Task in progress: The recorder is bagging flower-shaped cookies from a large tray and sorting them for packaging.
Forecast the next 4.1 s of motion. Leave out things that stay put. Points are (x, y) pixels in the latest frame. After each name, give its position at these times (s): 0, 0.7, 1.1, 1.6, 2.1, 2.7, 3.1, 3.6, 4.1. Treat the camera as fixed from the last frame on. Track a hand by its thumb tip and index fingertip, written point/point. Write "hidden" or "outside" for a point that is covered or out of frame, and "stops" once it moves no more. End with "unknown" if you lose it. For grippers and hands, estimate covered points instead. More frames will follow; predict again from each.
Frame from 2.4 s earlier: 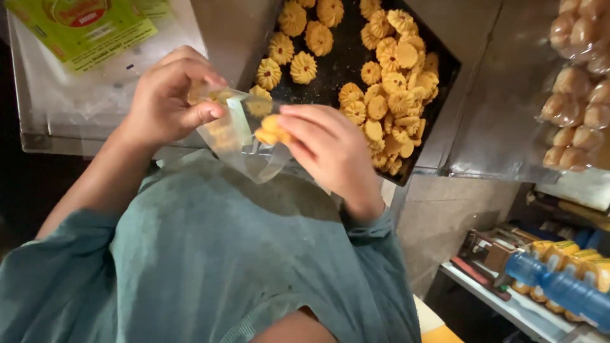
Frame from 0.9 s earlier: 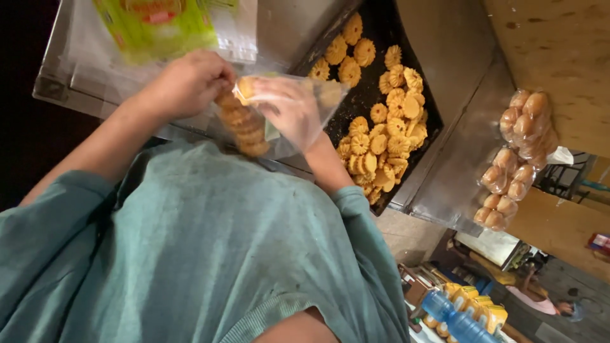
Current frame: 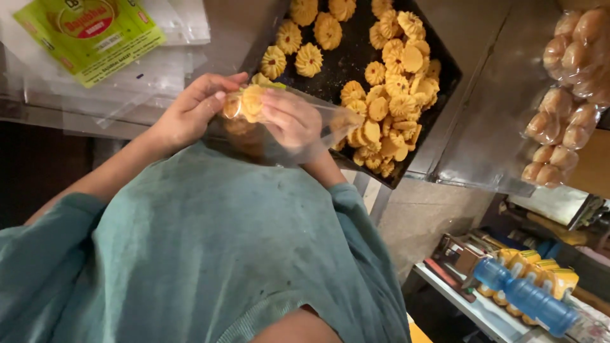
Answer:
clear plastic bag of cookies: (272, 126) (261, 127) (261, 125) (264, 129) (259, 129) (259, 133) (249, 124) (223, 134) (223, 135)
handful of flower-shaped cookies: (253, 103) (242, 103) (245, 100) (239, 101) (245, 106) (243, 113) (219, 100) hidden hidden
left hand: (224, 98)/(236, 89) (214, 73)/(225, 78) (215, 75)/(224, 77) (218, 80)/(223, 84) (232, 122)/(232, 90) (236, 128)/(233, 95) (206, 104)/(211, 81) (233, 96)/(237, 90) (226, 95)/(230, 89)
right hand: (256, 114)/(265, 107) (249, 121)/(250, 107) (257, 118)/(256, 104) (255, 116)/(251, 104) (257, 117)/(260, 111) (254, 128)/(255, 115) (228, 113)/(224, 98) (220, 114)/(214, 102) (215, 114)/(203, 102)

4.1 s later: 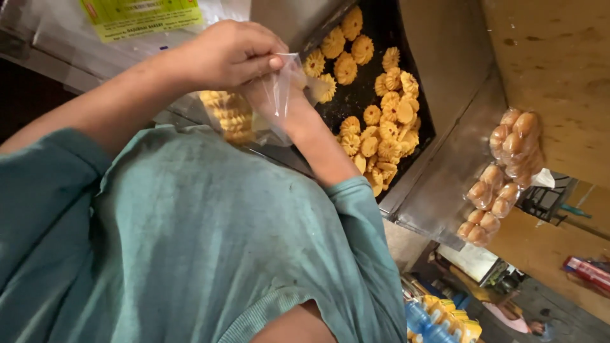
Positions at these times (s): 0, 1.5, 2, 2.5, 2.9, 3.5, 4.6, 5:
clear plastic bag of cookies: (253, 105) (297, 128) (301, 129) (310, 134) (315, 138) (307, 132) (248, 95) (248, 100)
handful of flower-shaped cookies: hidden (296, 97) (291, 99) (298, 113) (301, 117) (291, 109) hidden hidden
left hand: (280, 67)/(283, 61) (261, 119)/(274, 71) (268, 108)/(275, 83) (275, 120)/(289, 87) (278, 122)/(292, 93) (274, 121)/(287, 91) (258, 69)/(265, 50) (275, 67)/(276, 66)
right hand: (245, 77)/(235, 60) (299, 117)/(308, 115) (294, 128)/(303, 117) (297, 141)/(313, 108) (294, 131)/(316, 116) (299, 126)/(310, 117) (231, 77)/(236, 55) (240, 77)/(235, 60)

